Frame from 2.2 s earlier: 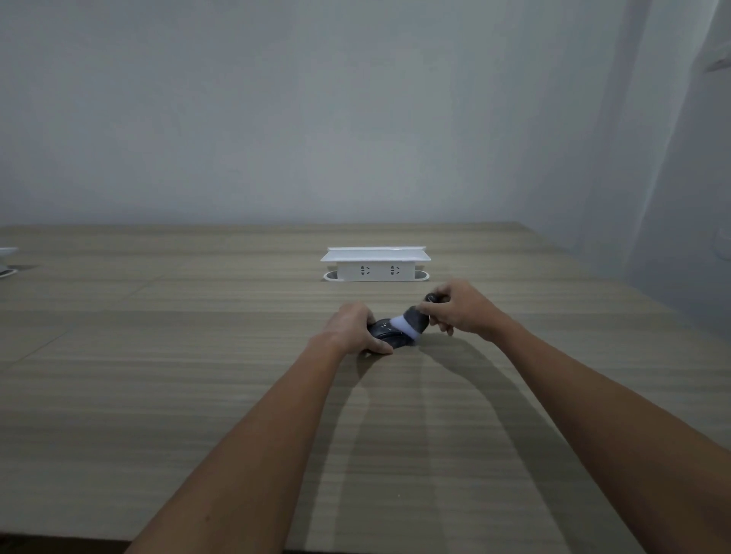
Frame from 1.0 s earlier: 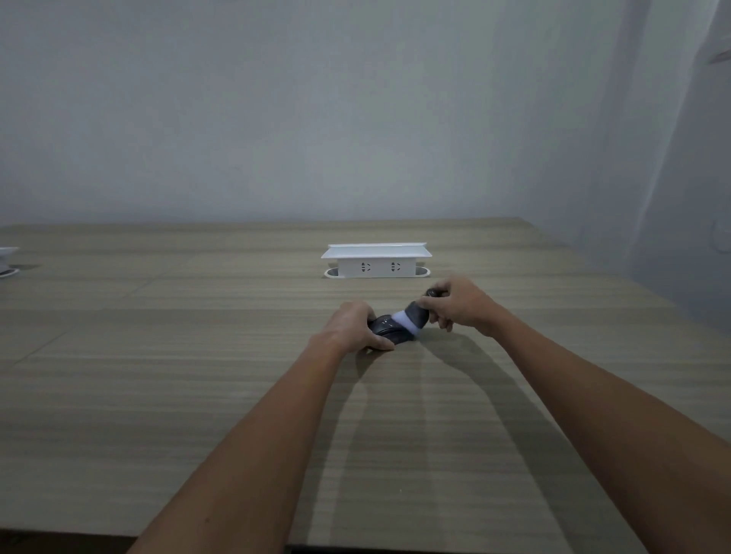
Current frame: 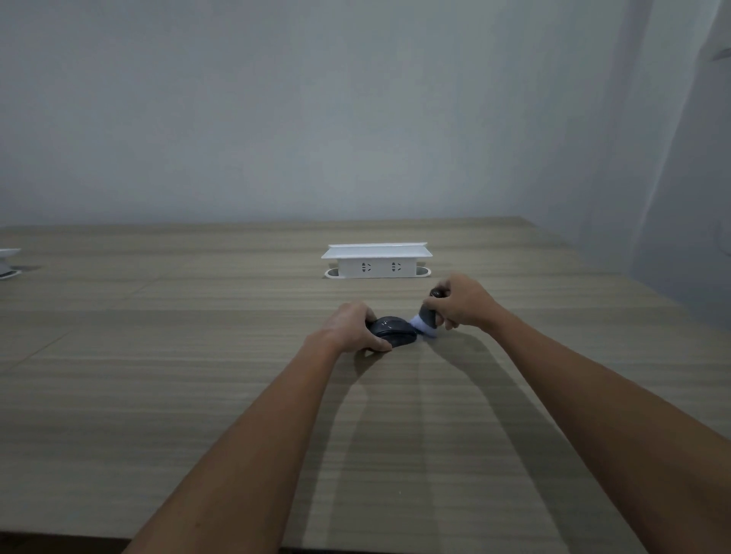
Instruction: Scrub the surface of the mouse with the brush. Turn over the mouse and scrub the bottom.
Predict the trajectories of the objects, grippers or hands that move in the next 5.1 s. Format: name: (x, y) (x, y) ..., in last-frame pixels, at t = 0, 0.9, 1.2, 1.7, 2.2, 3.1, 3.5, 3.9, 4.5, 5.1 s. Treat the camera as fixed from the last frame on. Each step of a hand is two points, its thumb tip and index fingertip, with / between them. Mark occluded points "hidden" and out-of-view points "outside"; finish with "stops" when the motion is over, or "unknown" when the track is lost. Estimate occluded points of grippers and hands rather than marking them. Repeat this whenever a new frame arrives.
dark-handled brush with lavender bristles: (429, 314) (418, 309) (415, 304) (406, 304) (391, 301) (408, 308) (418, 320) (439, 321) (426, 329) (414, 333)
left hand: (390, 348)/(378, 337) (390, 341)/(384, 333) (391, 341)/(384, 332) (391, 342)/(383, 333) (390, 342)/(385, 332) (394, 342)/(380, 335) (388, 319)/(387, 314) stops
right hand: (432, 302)/(434, 311) (417, 300)/(422, 311) (411, 296)/(417, 306) (408, 297)/(414, 307) (396, 293)/(403, 301) (414, 298)/(418, 307) (425, 310)/(426, 317) (439, 312)/(441, 318) (427, 317)/(437, 328) (417, 318)/(425, 330)

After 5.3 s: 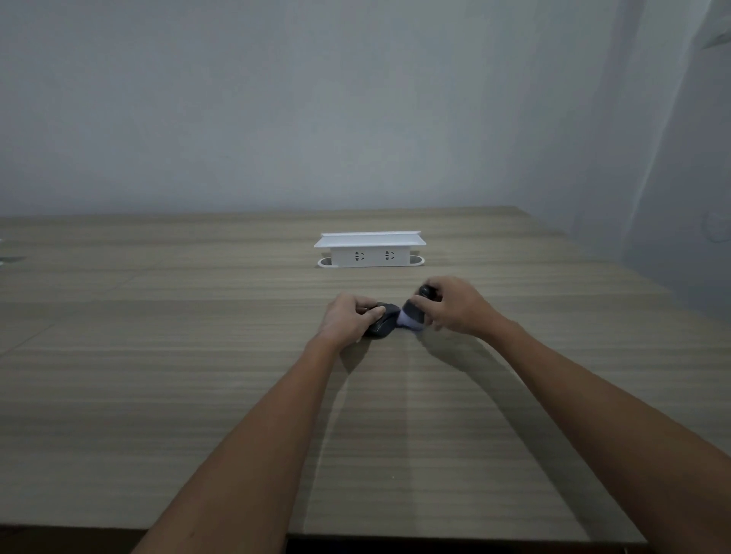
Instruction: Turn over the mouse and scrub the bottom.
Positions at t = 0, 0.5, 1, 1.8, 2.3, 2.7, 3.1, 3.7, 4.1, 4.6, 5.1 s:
dark-handled brush with lavender bristles: (416, 310) (413, 313) (410, 313) (414, 312) (416, 306) (412, 300) (413, 291) (429, 306) (421, 298) (409, 307) (422, 301)
left hand: (381, 308)/(382, 304) (381, 308)/(382, 305) (378, 307)/(381, 304) (379, 305)/(380, 303) (381, 298)/(380, 315) (373, 297)/(375, 314) (370, 333)/(374, 297) (377, 338)/(388, 306) (379, 337)/(379, 309) (381, 341)/(374, 314) (385, 341)/(370, 316)
right hand: (415, 298)/(426, 308) (415, 300)/(423, 311) (414, 298)/(418, 308) (417, 301)/(423, 312) (425, 296)/(431, 304) (418, 292)/(420, 303) (420, 279)/(421, 288) (431, 294)/(438, 304) (420, 286)/(426, 297) (410, 296)/(418, 304) (422, 289)/(427, 299)

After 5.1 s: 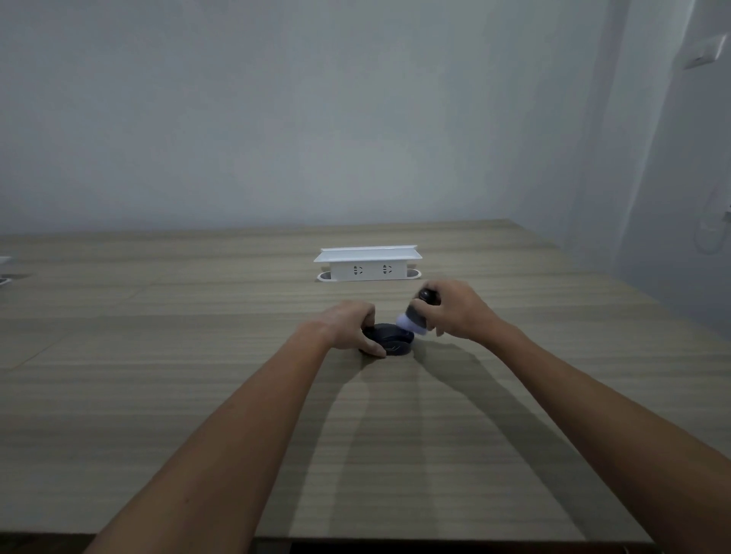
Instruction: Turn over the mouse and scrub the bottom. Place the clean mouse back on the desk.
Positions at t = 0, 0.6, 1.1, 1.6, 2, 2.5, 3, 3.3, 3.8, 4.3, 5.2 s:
black computer mouse: (387, 338) (382, 338) (375, 343) (377, 341) (374, 342) (377, 340) (371, 343) (371, 343) (378, 340) (373, 343) (388, 342)
dark-handled brush with lavender bristles: (418, 314) (419, 315) (410, 330) (413, 328) (407, 339) (417, 324) (398, 339) (402, 342) (417, 321) (407, 337) (416, 315)
left hand: (383, 353)/(368, 329) (389, 354)/(378, 324) (376, 328)/(383, 325) (377, 325)/(382, 320) (377, 327)/(381, 321) (377, 326)/(381, 322) (378, 326)/(381, 324) (379, 326)/(382, 325) (378, 327)/(382, 325) (378, 326)/(382, 326) (365, 341)/(375, 313)
right hand: (418, 302)/(422, 312) (420, 305)/(424, 312) (418, 318)/(419, 328) (417, 316)/(419, 322) (409, 325)/(412, 334) (414, 312)/(418, 319) (398, 325)/(403, 332) (401, 327)/(404, 334) (415, 310)/(415, 316) (409, 323)/(413, 332) (420, 307)/(419, 311)

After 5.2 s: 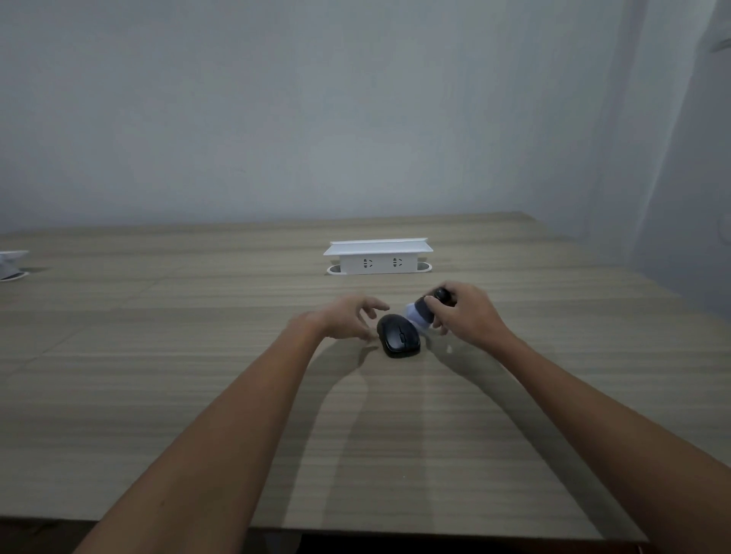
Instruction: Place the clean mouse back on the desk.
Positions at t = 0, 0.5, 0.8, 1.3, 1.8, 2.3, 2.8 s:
black computer mouse: (399, 335) (397, 336) (397, 336) (400, 335) (397, 336) (382, 335) (373, 327)
dark-handled brush with lavender bristles: (427, 308) (429, 329) (431, 330) (449, 323) (437, 330) (446, 318) (440, 323)
left hand: (375, 334)/(386, 306) (386, 350)/(398, 312) (386, 349)/(398, 314) (383, 348)/(392, 315) (381, 345)/(389, 317) (376, 351)/(367, 324) (385, 338)/(362, 325)
right hand: (431, 300)/(430, 304) (435, 316)/(435, 322) (439, 320)/(436, 324) (449, 315)/(446, 316) (440, 319)/(436, 322) (454, 314)/(460, 318) (450, 323)/(458, 340)

